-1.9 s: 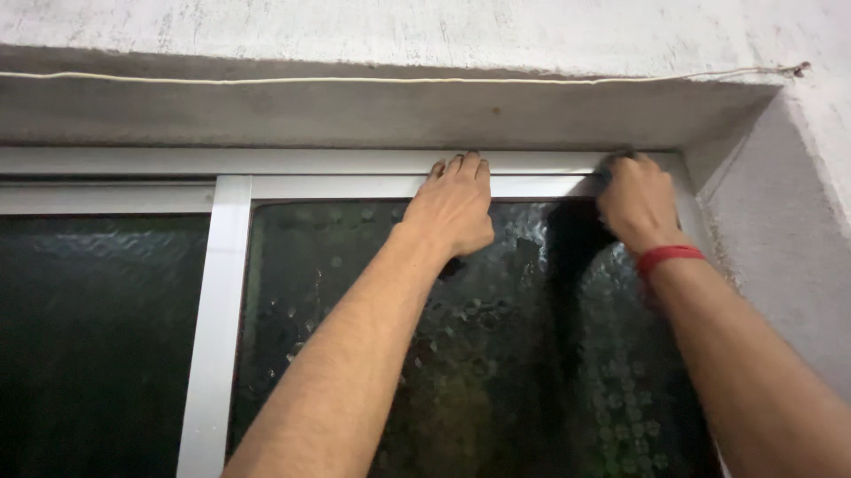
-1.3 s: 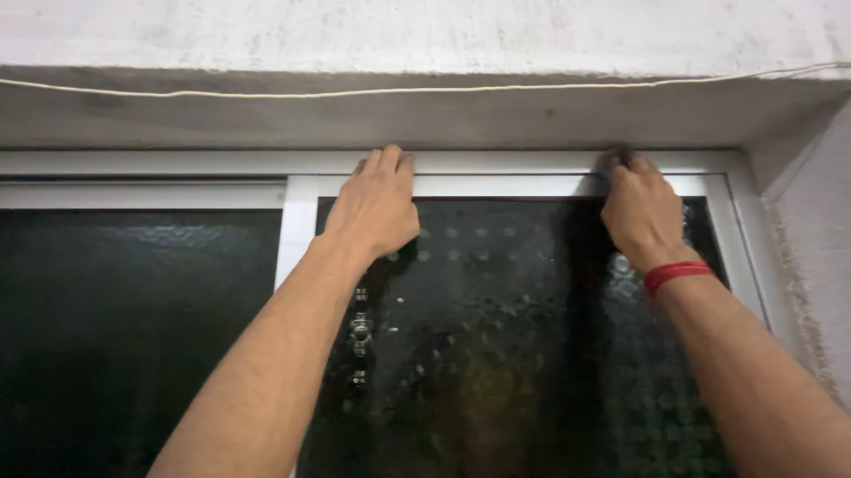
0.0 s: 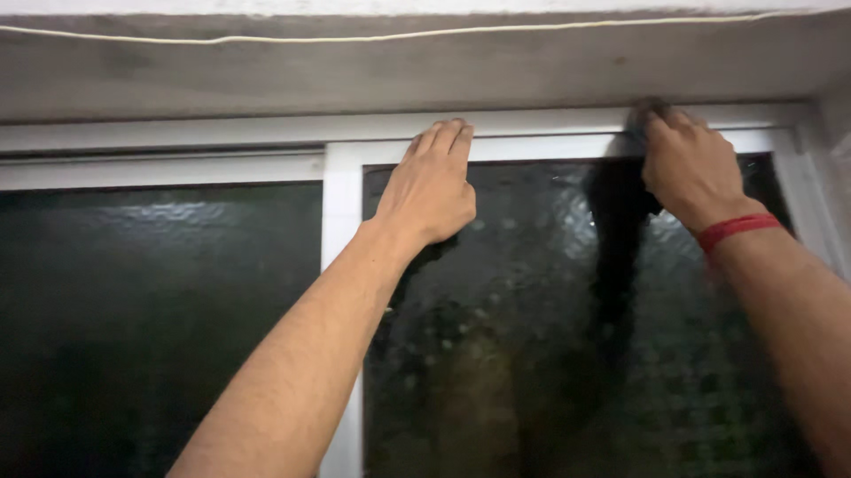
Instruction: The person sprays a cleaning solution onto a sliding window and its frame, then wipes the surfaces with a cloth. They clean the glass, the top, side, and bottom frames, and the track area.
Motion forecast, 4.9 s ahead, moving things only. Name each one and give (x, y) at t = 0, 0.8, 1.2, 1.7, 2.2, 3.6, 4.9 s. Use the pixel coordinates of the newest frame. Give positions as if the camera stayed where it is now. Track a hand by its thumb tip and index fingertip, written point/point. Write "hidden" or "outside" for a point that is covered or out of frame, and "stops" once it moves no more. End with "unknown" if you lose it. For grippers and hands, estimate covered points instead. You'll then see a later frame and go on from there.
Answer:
small blue cleaning cloth: (640, 129) (698, 141) (639, 148) (687, 155) (677, 169) (718, 221) (743, 227)
left hand: (455, 182)/(462, 125) (584, 168)/(584, 118) (594, 184)/(585, 133) (613, 185)/(607, 139) (632, 195)/(632, 151) (688, 263)/(690, 203) (706, 299)/(702, 247)
right hand: (656, 143)/(642, 120) (716, 150)/(701, 121) (655, 160)/(640, 135) (707, 171)/(694, 121) (704, 202)/(684, 159) (744, 246)/(726, 198) (744, 234)/(739, 214)

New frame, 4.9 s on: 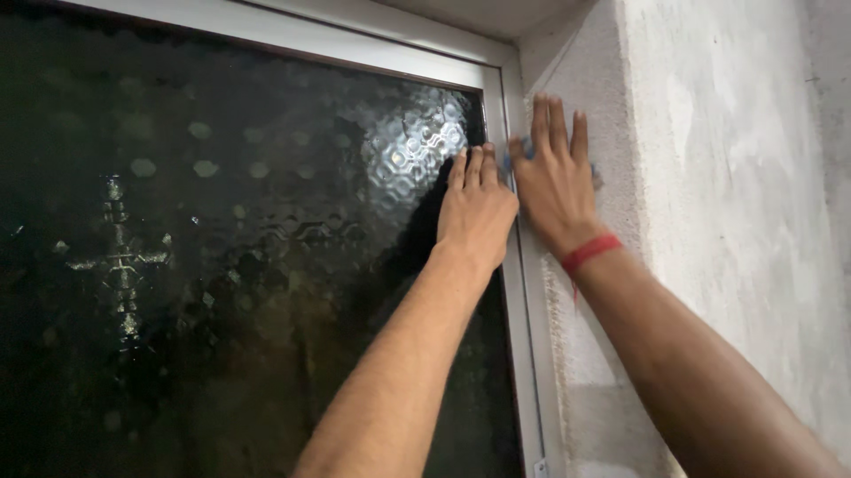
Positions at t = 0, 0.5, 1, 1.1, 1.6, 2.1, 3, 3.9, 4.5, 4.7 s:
small blue cleaning cloth: (521, 153) (519, 159) (516, 167) (515, 168) (524, 252) (515, 164) hidden hidden hidden hidden
left hand: (485, 221)/(489, 170) (487, 218)/(493, 167) (492, 218)/(497, 162) (494, 218)/(497, 164) (505, 237)/(497, 163) (496, 241)/(500, 160) (505, 258)/(501, 169) (496, 294)/(504, 227) (499, 283)/(515, 221) (501, 296)/(520, 227)
right hand: (521, 159)/(520, 139) (537, 244)/(523, 187) (538, 207)/(529, 173) (532, 183)/(526, 147) (551, 274)/(533, 233) (533, 185)/(526, 144) (542, 232)/(529, 188) (536, 268)/(524, 225) (534, 233)/(530, 193) (545, 279)/(537, 232)

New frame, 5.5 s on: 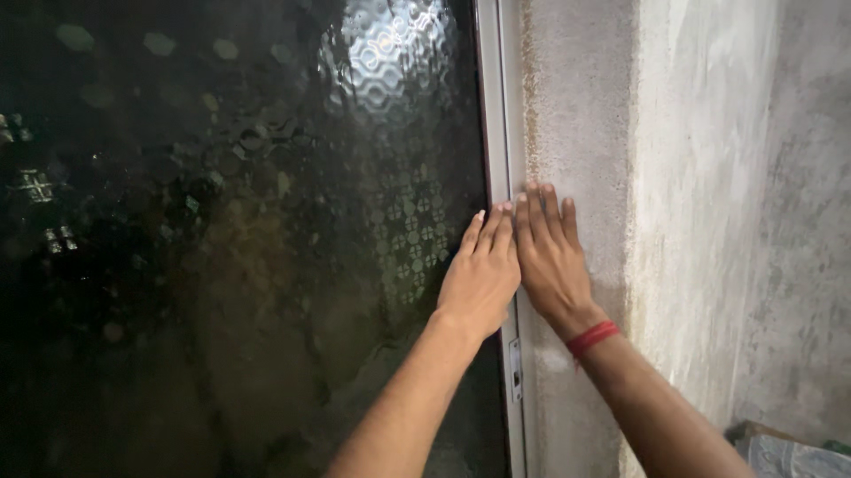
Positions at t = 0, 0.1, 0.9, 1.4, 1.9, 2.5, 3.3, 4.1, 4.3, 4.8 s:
small blue cleaning cloth: hidden hidden (519, 241) (532, 342) (534, 298) (526, 271) (526, 269) (540, 317) (520, 272) (528, 390)
left hand: (491, 290)/(503, 225) (499, 279)/(510, 222) (495, 299)/(506, 225) (502, 277)/(523, 203) (519, 306)/(526, 246) (508, 340)/(520, 287) (506, 341)/(525, 276) (511, 333)/(519, 304) (511, 332)/(512, 293) (506, 359)/(509, 311)
right hand: (525, 238)/(525, 197) (527, 256)/(527, 213) (535, 258)/(532, 220) (553, 356)/(541, 319) (550, 310)/(543, 272) (538, 292)/(539, 254) (538, 289)/(539, 254) (536, 326)/(558, 292) (516, 284)/(526, 259) (531, 423)/(527, 384)

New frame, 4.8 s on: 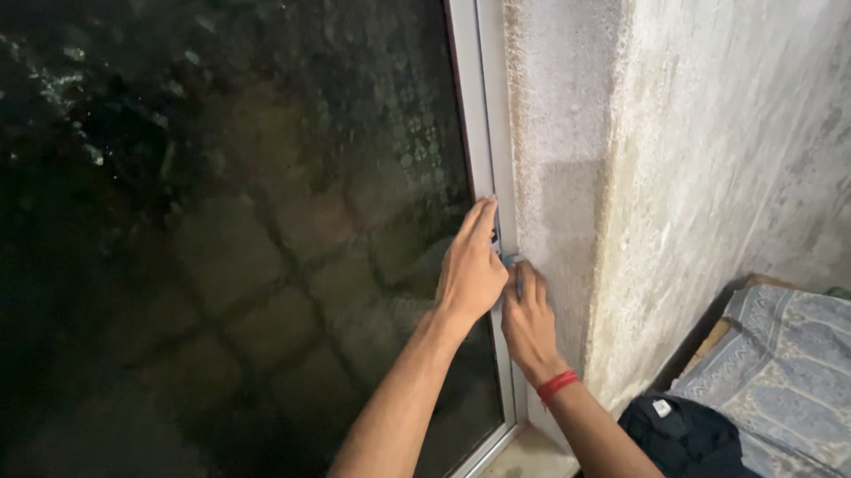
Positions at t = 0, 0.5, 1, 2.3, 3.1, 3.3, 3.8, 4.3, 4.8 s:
small blue cleaning cloth: (513, 270) (502, 196) (509, 294) (499, 290) (506, 306) (508, 362) (502, 275) (510, 373) (510, 313)
left hand: (485, 246)/(490, 196) (471, 250)/(478, 203) (476, 263)/(482, 215) (475, 298)/(480, 253) (485, 314)/(486, 271) (486, 310)/(485, 269) (489, 301)/(483, 264) (487, 315)/(486, 276) (497, 324)/(496, 288)
right hand: (513, 299)/(513, 265) (494, 218)/(510, 184) (510, 306)/(511, 273) (501, 303)/(501, 271) (500, 329)/(502, 300) (510, 353)/(512, 346) (488, 292)/(493, 267) (516, 363)/(515, 352) (496, 330)/(508, 300)

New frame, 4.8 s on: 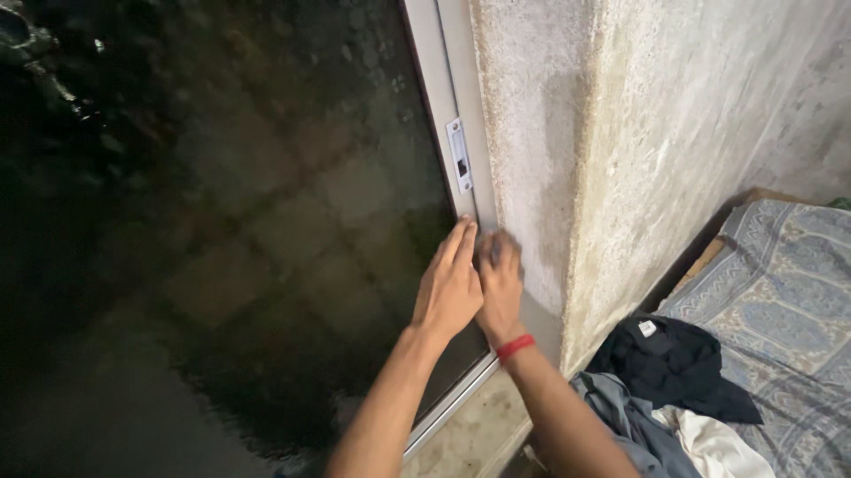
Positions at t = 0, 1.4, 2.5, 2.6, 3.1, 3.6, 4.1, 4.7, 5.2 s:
small blue cleaning cloth: (488, 248) (478, 338) (478, 329) (461, 355) (474, 340) hidden hidden (450, 397) (446, 397)
left hand: (469, 265)/(470, 225) (460, 270)/(456, 230) (459, 279)/(455, 240) (453, 283)/(451, 246) (444, 293)/(435, 255) (433, 322)/(429, 274) (434, 342)/(428, 294) (435, 407)/(434, 378) (431, 425)/(428, 389)
right hand: (471, 267)/(486, 234) (487, 324)/(494, 320) (458, 331)/(468, 315) (473, 341)/(478, 325) (456, 333)/(476, 319) (468, 365)/(477, 352) (463, 361)/(481, 351) (453, 387)/(456, 384) (448, 397)/(454, 387)

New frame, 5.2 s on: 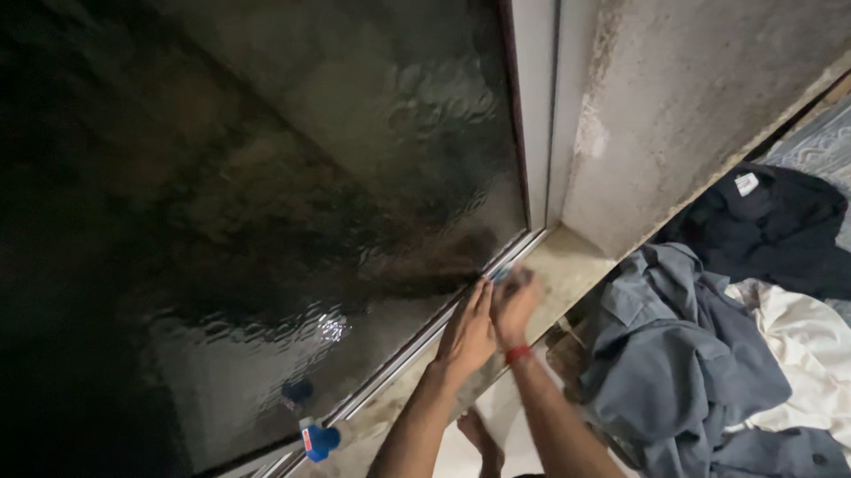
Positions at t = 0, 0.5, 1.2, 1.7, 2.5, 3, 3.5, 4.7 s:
small blue cleaning cloth: (503, 280) (526, 264) (475, 295) (465, 320) (404, 365) (460, 316) (502, 274) (485, 279)
left hand: (488, 322)/(484, 278) (468, 334)/(466, 296) (417, 382)/(411, 339) (400, 429)/(400, 389) (392, 416)/(390, 401) (398, 404)/(389, 362) (398, 380)/(397, 353) (402, 375)/(407, 353)
right hand: (504, 281)/(513, 269) (534, 250)/(539, 244) (484, 280)/(493, 271) (468, 314)/(472, 305) (409, 366)/(417, 354) (470, 302)/(477, 295) (508, 269)/(517, 258) (477, 290)/(499, 268)

